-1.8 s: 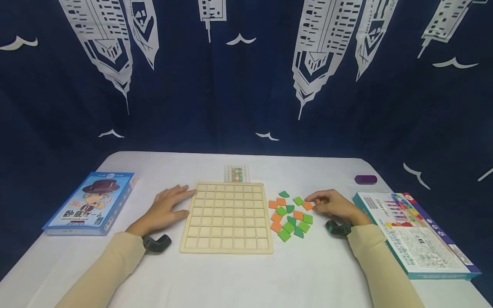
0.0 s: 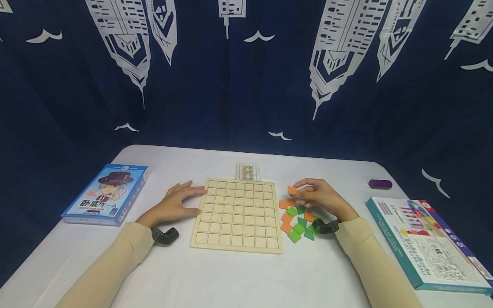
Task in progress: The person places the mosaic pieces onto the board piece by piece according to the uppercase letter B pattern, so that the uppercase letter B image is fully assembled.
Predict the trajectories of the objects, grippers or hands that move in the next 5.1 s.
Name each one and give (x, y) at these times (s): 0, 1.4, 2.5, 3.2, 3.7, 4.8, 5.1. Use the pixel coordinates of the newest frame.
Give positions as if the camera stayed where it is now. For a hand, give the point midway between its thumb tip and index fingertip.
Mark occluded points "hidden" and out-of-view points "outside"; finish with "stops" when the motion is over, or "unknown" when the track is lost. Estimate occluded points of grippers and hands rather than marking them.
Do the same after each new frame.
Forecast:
orange square mosaic tile: (293, 191) (249, 189) (231, 192) stops
right hand: (299, 192) (257, 190) (238, 192) (239, 193) (254, 193) (306, 181) (313, 181)

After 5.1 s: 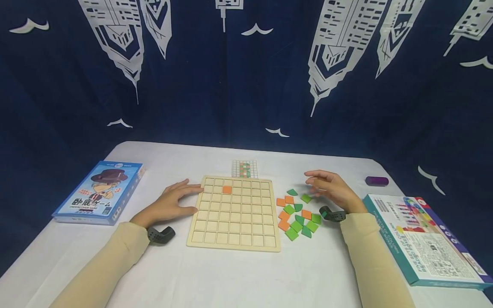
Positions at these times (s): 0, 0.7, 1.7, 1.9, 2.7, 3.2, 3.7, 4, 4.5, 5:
light green square mosaic tile: (306, 198) (306, 198) (305, 198) (304, 197) (299, 188) (288, 187) (274, 185) (266, 184) (254, 185) (244, 187)
right hand: (311, 179) (312, 188) (312, 198) (312, 198) (306, 190) (295, 189) (283, 187) (274, 186) (260, 187) (251, 188)

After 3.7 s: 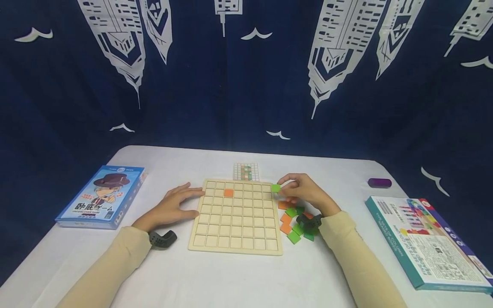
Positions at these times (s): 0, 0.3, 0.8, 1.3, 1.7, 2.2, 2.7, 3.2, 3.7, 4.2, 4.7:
light green square mosaic tile: (275, 188) (268, 187) (255, 188) (245, 190) (240, 192) stops
right hand: (284, 190) (275, 188) (262, 189) (252, 191) (248, 192) (246, 194) (247, 194) (263, 188) (287, 185) (298, 184) (300, 188)

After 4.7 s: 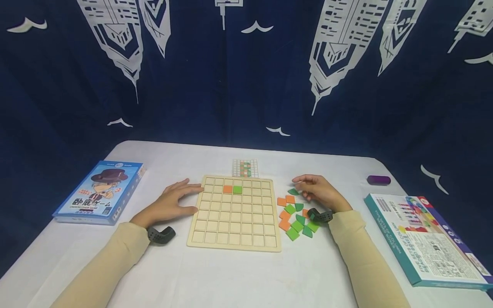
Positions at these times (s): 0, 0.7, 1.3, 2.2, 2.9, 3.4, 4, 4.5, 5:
dark green quarter-circle mosaic tile: (293, 192) (293, 191) (292, 185) (293, 184) (283, 183) (266, 185) (252, 189) (246, 190) (246, 190)
right hand: (299, 185) (301, 193) (299, 186) (298, 181) (289, 181) (273, 182) (257, 186) (252, 187) (251, 188)

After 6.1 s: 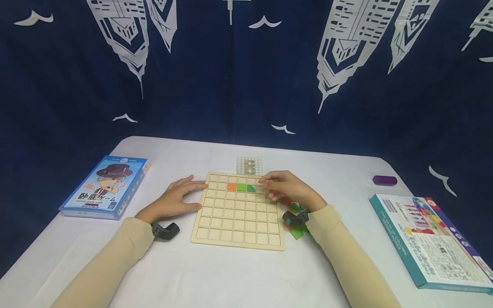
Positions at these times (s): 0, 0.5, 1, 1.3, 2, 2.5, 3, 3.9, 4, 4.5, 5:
light green square mosaic tile: (294, 207) (294, 207) (294, 207) (294, 207) (294, 207) (294, 206) (292, 201) (276, 194) (273, 195) (260, 195) (246, 194)
right hand: (267, 185) (291, 187) (298, 191) (298, 201) (302, 208) (302, 209) (300, 203) (285, 196) (283, 195) (267, 197) (254, 194)

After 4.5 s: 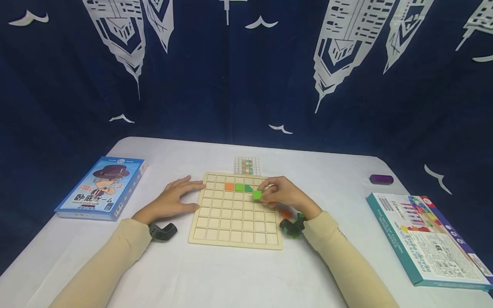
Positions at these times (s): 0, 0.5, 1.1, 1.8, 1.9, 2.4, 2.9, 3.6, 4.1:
light green square mosaic tile: (257, 195) (244, 194) (235, 193) (228, 194) stops
right hand: (265, 196) (252, 194) (243, 194) (237, 196) (237, 196) (238, 195) (258, 188) (290, 187) (291, 192)

